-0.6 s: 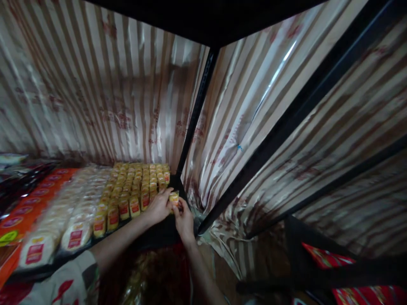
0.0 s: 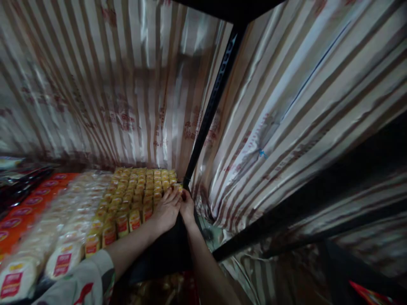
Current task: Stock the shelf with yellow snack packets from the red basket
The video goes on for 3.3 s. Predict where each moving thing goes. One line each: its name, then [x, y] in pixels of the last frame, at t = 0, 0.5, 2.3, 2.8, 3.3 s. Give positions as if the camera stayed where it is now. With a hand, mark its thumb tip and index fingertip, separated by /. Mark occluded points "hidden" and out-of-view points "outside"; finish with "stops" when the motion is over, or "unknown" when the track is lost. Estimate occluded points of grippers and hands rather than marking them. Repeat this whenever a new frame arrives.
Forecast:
left hand: [179, 210]/[185, 199] [176, 208]/[183, 196] outside/[117, 301] outside outside/[145, 292]

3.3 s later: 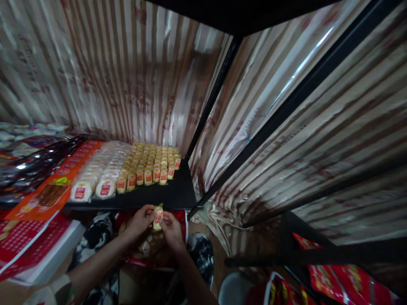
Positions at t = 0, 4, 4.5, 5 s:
yellow snack packet: [158, 218] [178, 167] stops
left hand: [159, 212]/[156, 209] [137, 231]/[143, 228] unknown
right hand: [159, 217]/[160, 212] [141, 219]/[139, 221] [149, 222]/[145, 220] [160, 213]/[156, 224]

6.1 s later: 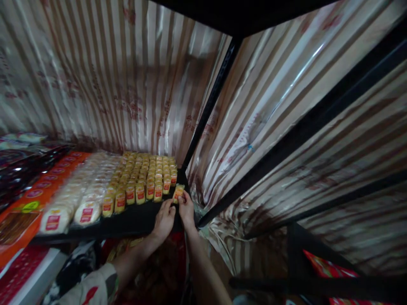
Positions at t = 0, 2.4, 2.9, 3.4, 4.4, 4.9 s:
yellow snack packet: [178, 194] [173, 183] stops
yellow snack packet: hidden hidden hidden [150, 252] [161, 230] [174, 204]
left hand: [172, 207]/[174, 199] [118, 276]/[122, 277] [121, 269]/[129, 261] [133, 266]/[145, 248] [156, 241]/[159, 238] [166, 223]/[169, 220]

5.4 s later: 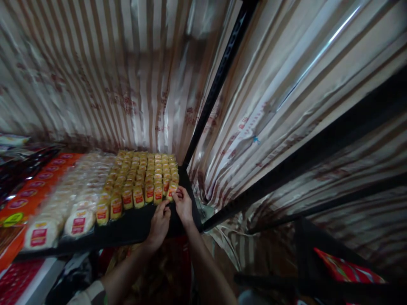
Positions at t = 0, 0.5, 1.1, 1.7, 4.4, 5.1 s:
yellow snack packet: [172, 192] [186, 164] [181, 163] [181, 165] [178, 162] [178, 162]
left hand: [169, 208]/[172, 200] [180, 176]/[184, 171] [176, 180]/[182, 172] [178, 179]/[183, 172] [145, 256]/[147, 259] [156, 239]/[154, 235]
right hand: [174, 192]/[176, 187] [188, 165]/[189, 161] [181, 165]/[182, 162] [179, 168]/[176, 169] [156, 257]/[149, 252] [171, 235]/[170, 228]

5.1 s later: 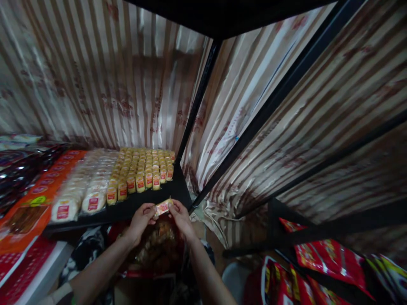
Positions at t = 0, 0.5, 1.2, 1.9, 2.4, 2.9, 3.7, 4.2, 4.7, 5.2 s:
yellow snack packet: [163, 208] [168, 195] [181, 169] [176, 159] stops
left hand: [158, 207]/[155, 207] [166, 191]/[164, 187] [176, 169]/[179, 163] [169, 156]/[173, 154] [173, 158]/[177, 159] [172, 158]/[176, 157] [165, 216]/[170, 218] unknown
right hand: [168, 203]/[167, 202] [172, 198]/[174, 195] [182, 172]/[184, 166] [177, 161]/[177, 157] [176, 162]/[177, 157] [176, 162]/[176, 158] [172, 207]/[167, 205] [169, 243]/[165, 239] [169, 229]/[166, 225] [170, 217]/[170, 211]

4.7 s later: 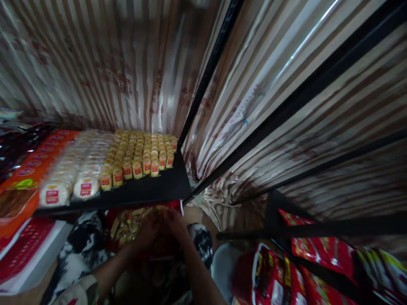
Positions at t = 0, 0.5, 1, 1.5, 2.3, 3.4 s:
yellow snack packet: hidden [166, 211] [165, 196] [173, 176] [181, 145] [179, 149]
right hand: [167, 217]/[165, 212] [169, 207]/[169, 201] [173, 193]/[173, 190] [178, 179]/[177, 177] [184, 154]/[184, 147] [180, 159]/[176, 153]

